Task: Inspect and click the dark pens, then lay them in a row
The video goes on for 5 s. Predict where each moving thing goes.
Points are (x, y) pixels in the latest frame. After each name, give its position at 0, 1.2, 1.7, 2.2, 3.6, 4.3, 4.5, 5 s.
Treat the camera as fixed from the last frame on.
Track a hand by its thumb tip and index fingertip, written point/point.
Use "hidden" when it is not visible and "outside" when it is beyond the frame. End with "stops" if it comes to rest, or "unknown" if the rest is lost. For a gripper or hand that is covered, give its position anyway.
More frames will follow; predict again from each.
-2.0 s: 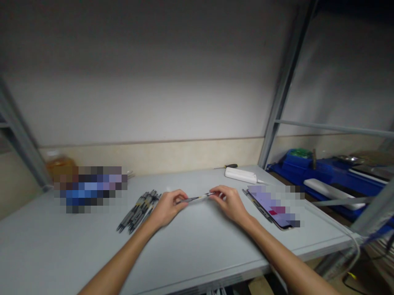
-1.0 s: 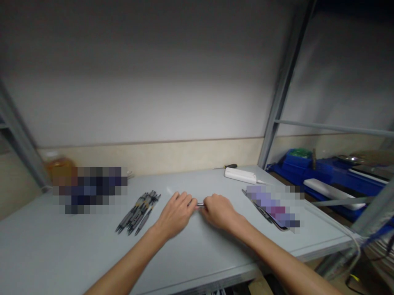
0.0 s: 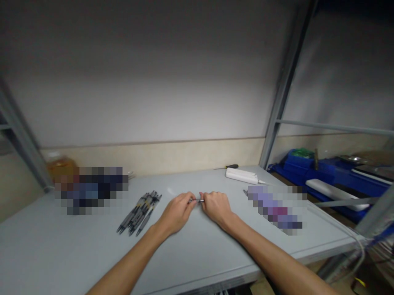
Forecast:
dark click pen: (197, 200) (195, 196) (197, 191) (198, 190) (197, 188) (196, 188) (195, 191) (195, 191)
left hand: (196, 203)/(196, 206) (183, 191)/(182, 202) (181, 187)/(181, 199) (183, 188)/(180, 201) (180, 186)/(176, 200) (183, 191)/(182, 193) stops
right hand: (201, 195)/(205, 202) (204, 197)/(204, 195) (207, 191)/(206, 190) (208, 190)/(209, 187) (210, 188)/(210, 184) (207, 188)/(206, 190) (208, 185)/(210, 198) (208, 185)/(210, 199)

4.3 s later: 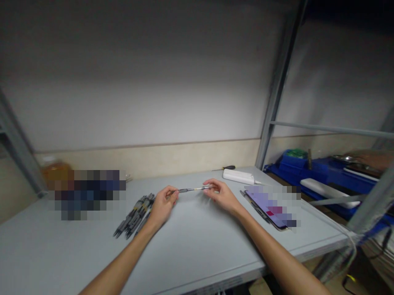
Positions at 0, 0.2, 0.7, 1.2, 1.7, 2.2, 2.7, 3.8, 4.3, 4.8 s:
dark click pen: (193, 189) (192, 192) (193, 193) (192, 196) (193, 196) (193, 195) (210, 196) (218, 190) stops
left hand: (180, 193)/(179, 195) (180, 193)/(179, 196) (181, 193)/(180, 196) (181, 195)/(180, 196) (183, 196)/(183, 200) (180, 197)/(182, 199) (193, 205)/(195, 203) (200, 218)/(199, 215) (199, 216)/(197, 221) (195, 215)/(194, 220)
right hand: (203, 189)/(203, 191) (205, 186)/(207, 199) (205, 187)/(207, 201) (202, 195)/(203, 202) (203, 194)/(203, 199) (203, 195)/(201, 201) (215, 201)/(215, 210) (218, 172)/(220, 182) (220, 170)/(224, 180) (222, 167)/(216, 177)

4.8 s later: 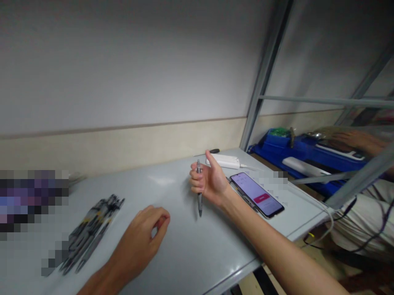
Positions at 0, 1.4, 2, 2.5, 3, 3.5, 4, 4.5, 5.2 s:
dark click pen: (199, 190) hidden (235, 213) stops
dark click pen: (97, 239) (97, 239) (96, 245) (163, 211) (164, 191) (168, 201) (164, 204) (165, 200) (168, 195)
left hand: (169, 219)/(169, 225) (138, 214)/(142, 204) (128, 214)/(135, 206) (160, 216)/(164, 213) (146, 203)/(147, 196) (151, 210)/(156, 204) (149, 209)/(149, 216) (149, 206)/(149, 217) (146, 203)/(148, 211)
right hand: (204, 153)/(196, 168) (212, 190)/(209, 191) (178, 203)/(173, 202) (165, 215)/(165, 212) (179, 189)/(176, 190) (177, 214)/(176, 222) (170, 218)/(177, 222) (171, 208)/(170, 207) (175, 201)/(173, 195)

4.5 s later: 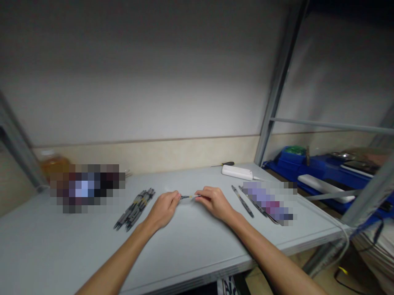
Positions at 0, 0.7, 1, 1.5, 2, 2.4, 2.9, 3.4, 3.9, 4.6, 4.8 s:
dark click pen: (188, 197) (191, 193) (191, 188) (189, 188) (189, 187) (190, 187) (190, 186) (190, 182) (190, 182) (190, 189) (191, 190)
left hand: (181, 195)/(179, 204) (179, 192)/(179, 199) (177, 191)/(178, 192) (172, 186)/(173, 196) (173, 185)/(171, 198) (173, 184)/(173, 197) (174, 186)/(171, 199) (168, 182)/(165, 196) (169, 182)/(166, 197) (177, 188)/(175, 200) (178, 190)/(178, 199)
right hand: (196, 197)/(195, 199) (199, 194)/(197, 191) (204, 185)/(201, 186) (204, 183)/(204, 192) (202, 186)/(202, 189) (204, 185)/(202, 183) (205, 185)/(203, 183) (213, 180)/(212, 176) (211, 181)/(211, 178) (203, 187)/(202, 188) (205, 181)/(206, 198)

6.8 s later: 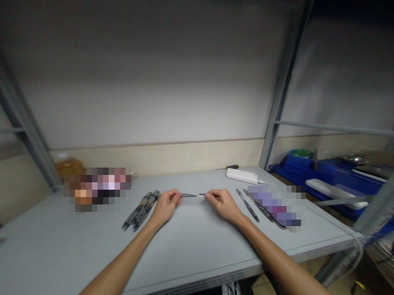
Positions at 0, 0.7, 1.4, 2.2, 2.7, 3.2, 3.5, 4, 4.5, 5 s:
dark click pen: (248, 206) (248, 206) (248, 206) (248, 206) (248, 206) (248, 206) (248, 206) (248, 206) (251, 211) (254, 215)
dark click pen: (194, 195) (196, 194) (220, 185) (221, 183) (223, 182) (224, 183) (232, 199) (239, 205) (240, 207) (249, 213)
left hand: (183, 193)/(181, 203) (184, 194)/(186, 199) (188, 200)/(188, 200) (187, 202)/(187, 207) stops
right hand: (206, 195)/(206, 203) (209, 190)/(210, 197) (224, 162)/(227, 172) (226, 157)/(229, 168) (225, 158)/(229, 167) (223, 168)/(219, 167) (221, 186)/(223, 191) (235, 189)/(235, 186) (237, 197)/(235, 193) (242, 200)/(238, 193)

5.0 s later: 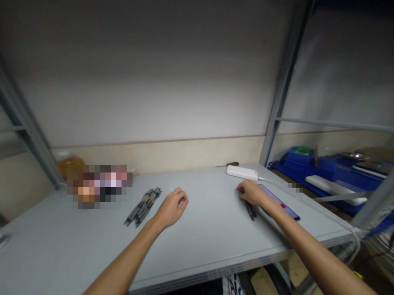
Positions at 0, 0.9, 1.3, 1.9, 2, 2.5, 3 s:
dark click pen: (146, 212) (146, 212) (146, 212) (139, 219) (139, 219) (167, 212) (193, 205)
left hand: (187, 199)/(187, 204) (186, 199)/(187, 203) (186, 199)/(187, 203) (163, 194)/(163, 191) (162, 195)/(163, 193) (172, 195)/(173, 195) (191, 200)/(193, 197)
right hand: (242, 196)/(238, 189) (242, 196)/(237, 190) (240, 194)/(238, 191) (222, 199)/(219, 198) (220, 200)/(217, 199) (208, 202)/(205, 201) (196, 205)/(195, 205)

